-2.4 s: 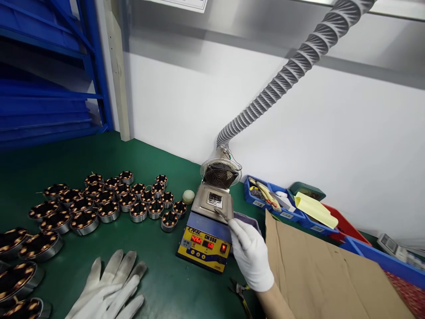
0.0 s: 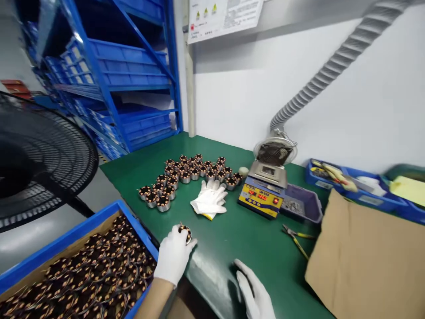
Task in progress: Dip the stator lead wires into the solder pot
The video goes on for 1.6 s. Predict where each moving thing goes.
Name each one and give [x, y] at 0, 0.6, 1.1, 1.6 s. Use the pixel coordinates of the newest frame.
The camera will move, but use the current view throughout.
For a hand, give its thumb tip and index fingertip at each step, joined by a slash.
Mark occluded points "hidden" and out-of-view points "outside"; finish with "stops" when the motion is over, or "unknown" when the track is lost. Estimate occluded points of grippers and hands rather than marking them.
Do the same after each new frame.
copper-wound stator: [185, 234] [246, 318] outside outside
left hand: [191, 238]/[188, 237] outside outside [253, 285]/[255, 303]
right hand: [236, 272]/[230, 261] [258, 310]/[260, 317] outside/[270, 298] outside/[263, 305]

